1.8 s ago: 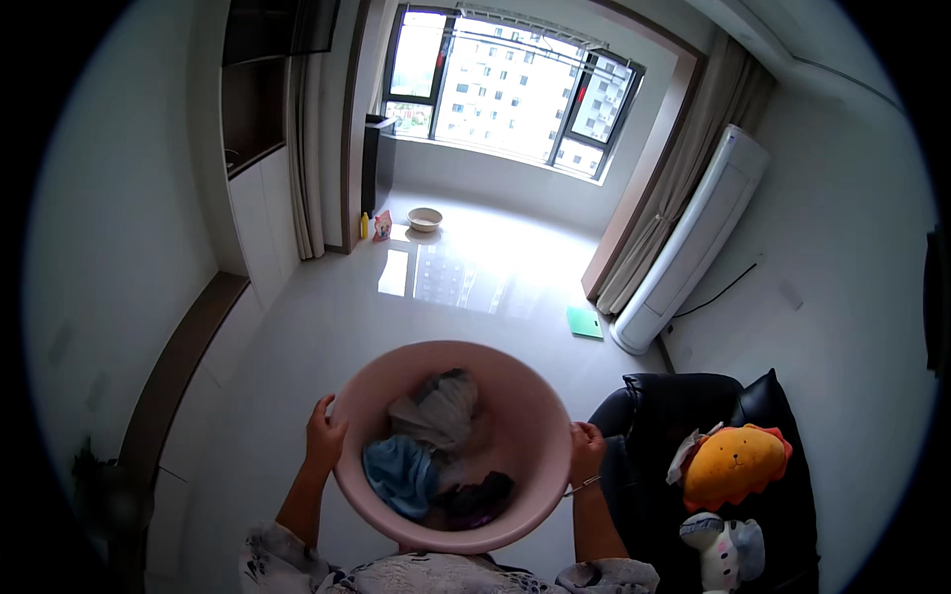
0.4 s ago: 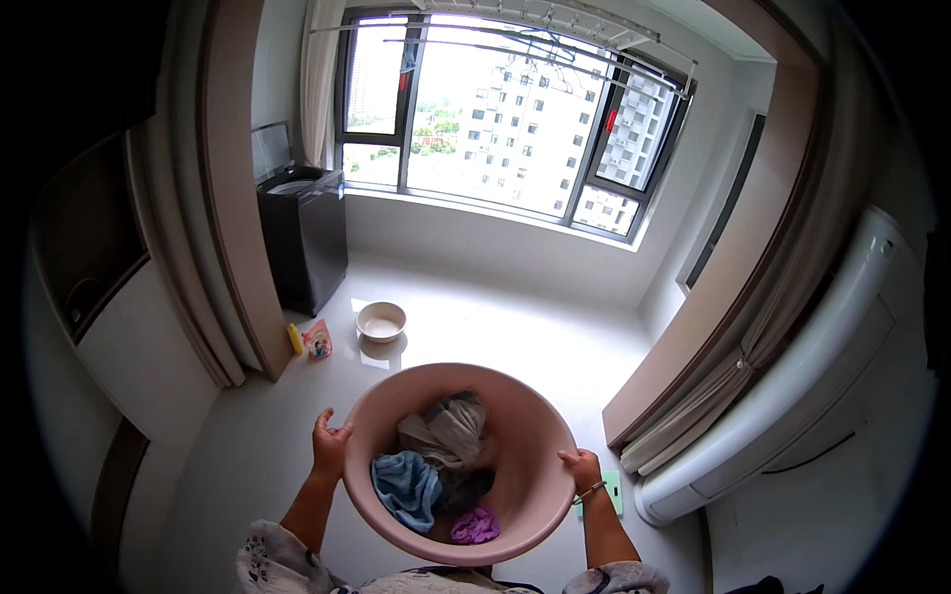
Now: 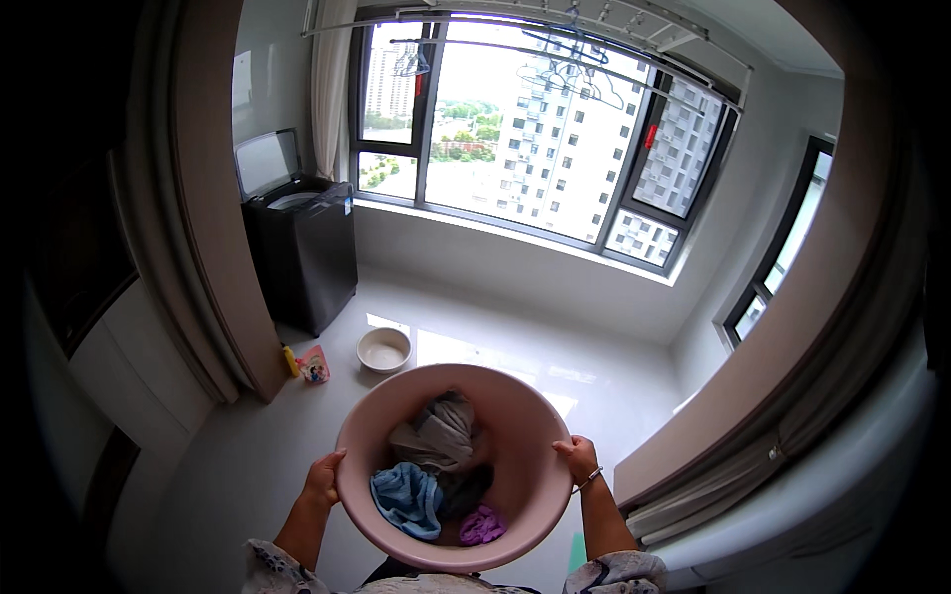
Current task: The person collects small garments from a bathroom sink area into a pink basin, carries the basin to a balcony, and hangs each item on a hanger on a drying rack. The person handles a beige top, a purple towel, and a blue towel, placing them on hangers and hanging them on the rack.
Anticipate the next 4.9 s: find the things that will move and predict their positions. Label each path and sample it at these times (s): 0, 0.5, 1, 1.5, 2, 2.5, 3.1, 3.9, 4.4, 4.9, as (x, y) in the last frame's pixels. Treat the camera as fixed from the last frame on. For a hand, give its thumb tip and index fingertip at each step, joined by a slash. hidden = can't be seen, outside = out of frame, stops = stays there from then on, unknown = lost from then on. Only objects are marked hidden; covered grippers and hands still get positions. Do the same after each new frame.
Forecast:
pink plastic basin: (453, 466) (475, 361) (498, 316) (506, 285) (501, 276) (499, 294) (500, 285) (506, 256) (511, 280) (511, 275)
left hand: (344, 450)/(347, 449) (387, 357)/(390, 352) (432, 340)/(431, 341) (455, 321)/(450, 324) (448, 304)/(443, 305) (447, 313)/(443, 315) (444, 308)/(440, 307) (431, 259)/(436, 263) (470, 302)/(465, 309) (469, 299)/(462, 307)
right hand: (554, 443)/(555, 446) (558, 347)/(558, 348) (564, 291)/(563, 294) (558, 249)/(556, 256) (554, 250)/(552, 254) (548, 271)/(549, 276) (553, 261)/(553, 265) (570, 273)/(567, 270) (569, 288)/(567, 288) (569, 280)/(567, 282)

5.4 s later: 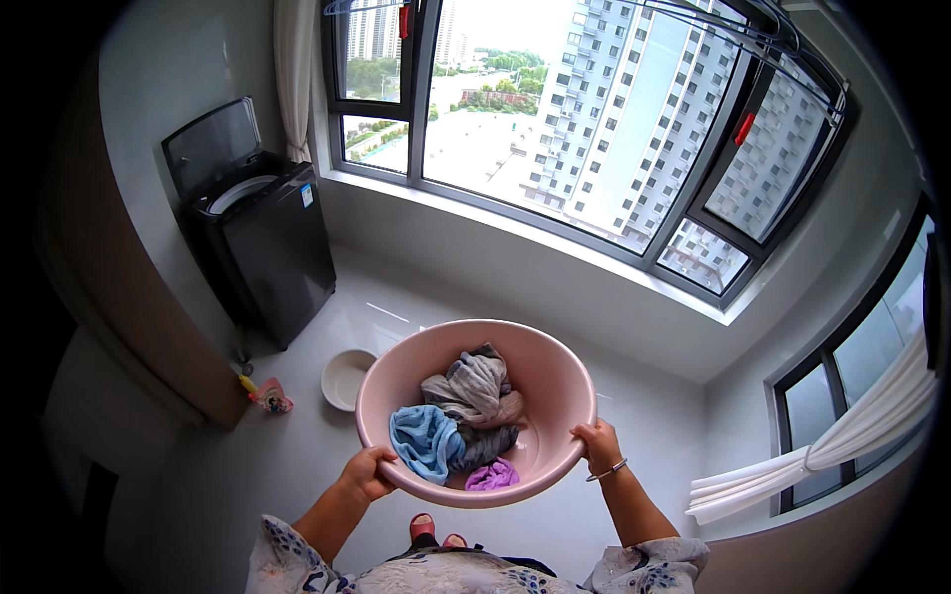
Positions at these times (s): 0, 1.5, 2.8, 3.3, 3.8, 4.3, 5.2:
pink plastic basin: (475, 414) (474, 436) (466, 460) stops
left hand: (394, 454)/(394, 447) (397, 471)/(394, 456) (399, 462)/(396, 470) (399, 461)/(398, 470) (399, 467)/(398, 471) (409, 476)/(407, 474) (410, 481)/(405, 484)
right hand: (575, 427)/(574, 426) (563, 440)/(558, 436) (524, 474)/(526, 472) (522, 482)/(524, 482) (518, 489)/(522, 491) (510, 474)/(516, 463) (493, 456)/(500, 436)

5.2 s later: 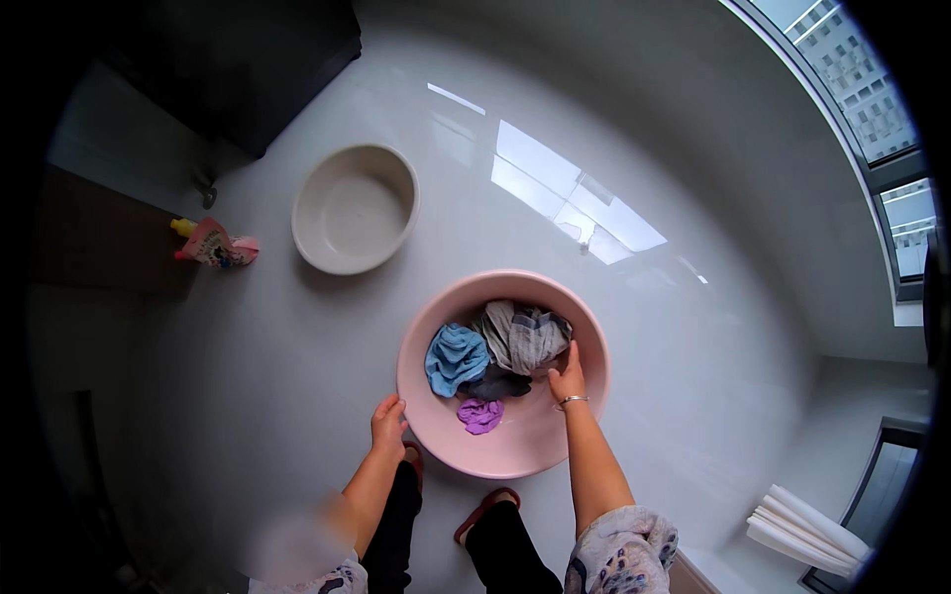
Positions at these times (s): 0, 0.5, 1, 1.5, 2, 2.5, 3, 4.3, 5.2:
beige towel: (523, 337) (517, 345) (550, 492) hidden hidden hidden hidden hidden hidden
left hand: (401, 400)/(397, 395) (387, 400)/(388, 395) (331, 445)/(335, 437) (290, 469)/(298, 444) unknown
right hand: (551, 370)/(574, 339) (542, 361)/(547, 354) (614, 401)/(616, 389) unknown

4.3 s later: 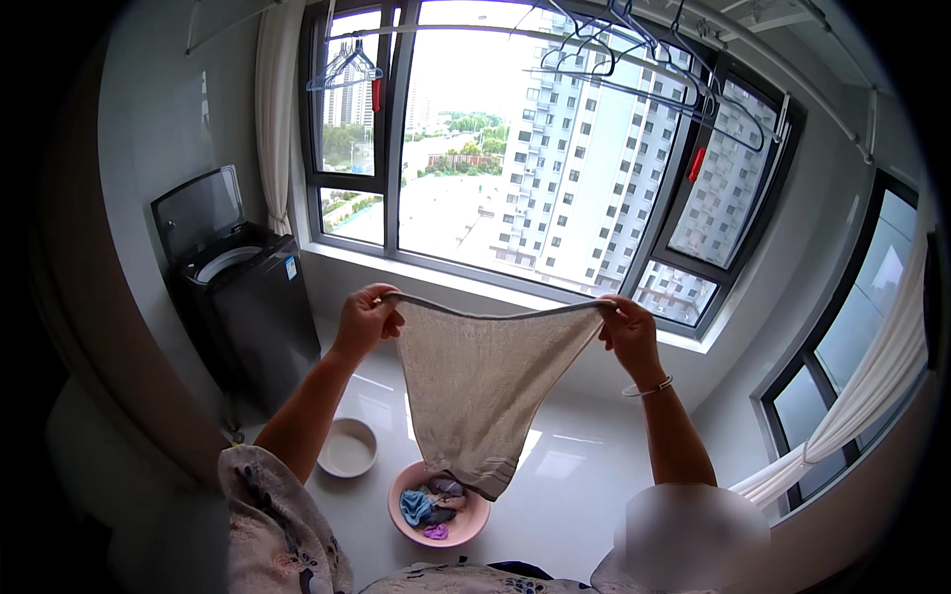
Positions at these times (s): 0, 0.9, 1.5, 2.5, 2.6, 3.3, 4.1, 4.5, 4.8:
beige towel: (478, 383) (489, 301) (467, 299) (439, 416) (439, 422) (469, 439) (454, 414) (442, 409) (424, 406)
blue wire hanger: (594, 67) (603, 64) (575, 70) (455, 251) (450, 259) (470, 297) (487, 340) (475, 345) (460, 358)
left hand: (394, 297)/(400, 296) (392, 142)/(401, 134) (373, 160)/(382, 151) (427, 300)/(438, 308) (428, 304)/(439, 313) (442, 342)/(450, 358) (424, 393)/(405, 345) (430, 406)/(378, 359) (421, 385)/(377, 355)
right hand: (602, 306)/(595, 304) (588, 53)/(595, 90) (564, 66)/(575, 86) (501, 343)/(502, 356) (498, 350)/(499, 362) (507, 388)/(492, 386) (541, 312)/(523, 330) (516, 319)/(495, 338) (489, 347)/(469, 371)

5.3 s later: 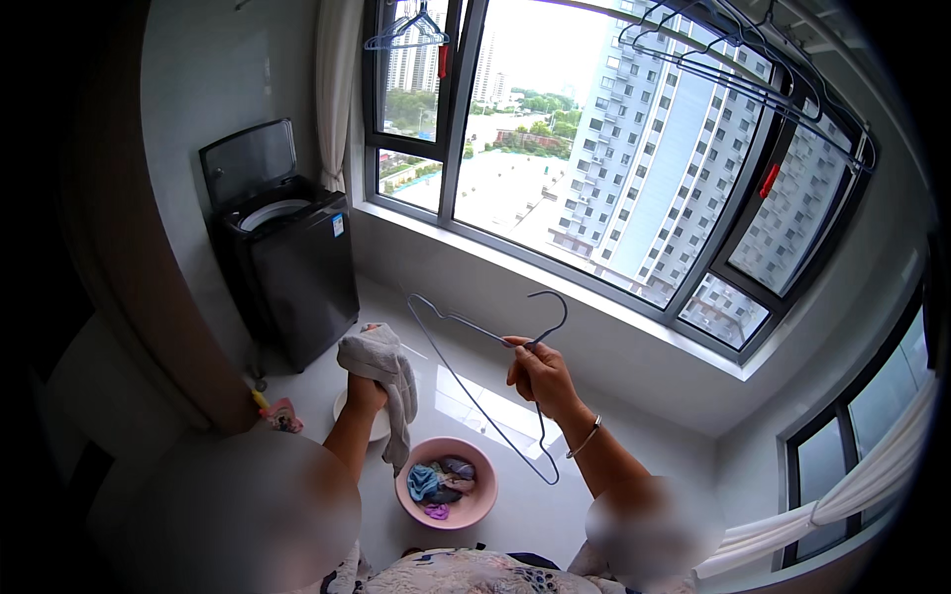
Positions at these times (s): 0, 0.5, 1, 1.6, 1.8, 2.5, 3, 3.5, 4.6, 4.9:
beige towel: (382, 377) (357, 388) (341, 390) (345, 403) (355, 411) (361, 410) (444, 443) (417, 465) (424, 445) (414, 454)
blue wire hanger: (501, 373) (490, 373) (481, 384) (513, 392) (518, 395) (484, 421) (484, 416) (456, 410) (467, 434) (469, 429)
left hand: (360, 337)/(375, 326) (340, 363)/(337, 341) (341, 373)/(335, 351) (301, 367)/(328, 344) (307, 372)/(326, 350) (348, 383)/(357, 363) (455, 438)/(454, 433) (428, 425)/(432, 416) (426, 369)/(423, 365) (419, 355)/(406, 335)
right hand: (524, 345)/(507, 344) (521, 343)/(503, 348) (517, 360)/(501, 363) (527, 369)/(522, 381) (535, 359)/(527, 373) (518, 394)/(508, 401) (507, 388)/(494, 397) (492, 381)/(479, 392) (504, 407)/(487, 421) (513, 391)/(492, 410)

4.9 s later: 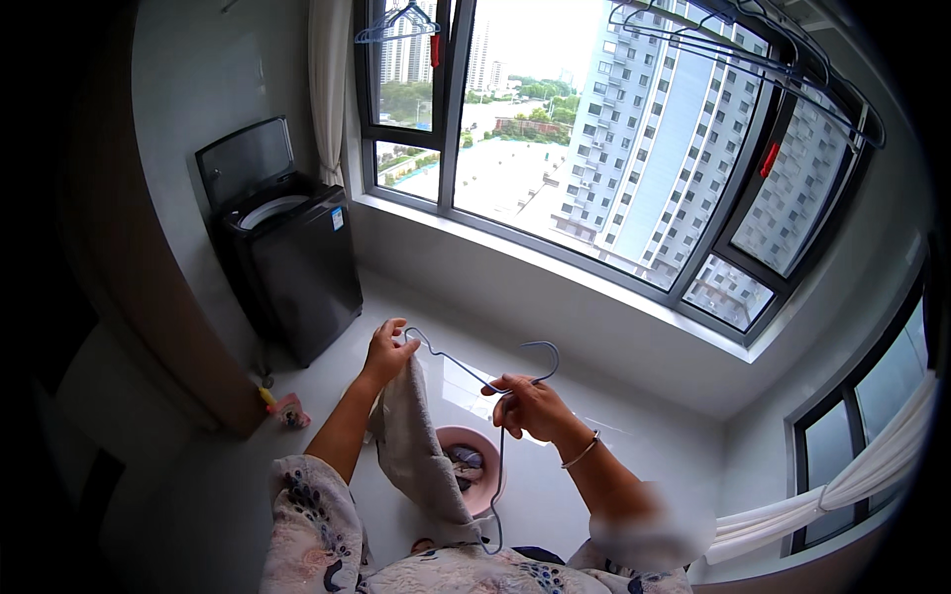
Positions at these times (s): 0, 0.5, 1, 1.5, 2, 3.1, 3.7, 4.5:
beige towel: (415, 443) (447, 431) (446, 418) (434, 413) (453, 429) (446, 438) (424, 431) (470, 394)
blue wire hanger: (467, 414) (476, 392) (489, 382) (477, 382) (481, 387) (489, 403) (485, 410) (512, 370)
left hand: (415, 342)/(402, 322) (443, 483)/(438, 462) (437, 437)/(434, 434) (461, 480)/(474, 477) (421, 395)/(419, 379) (415, 386)/(418, 387) (403, 329)/(400, 325) (470, 461)/(466, 457)
right hand: (510, 374)/(489, 394) (520, 350)/(500, 364) (526, 349)/(512, 358) (513, 349)/(495, 362) (525, 345)/(506, 362) (539, 360)/(515, 379) (531, 368)/(507, 388) (543, 335)/(532, 343)

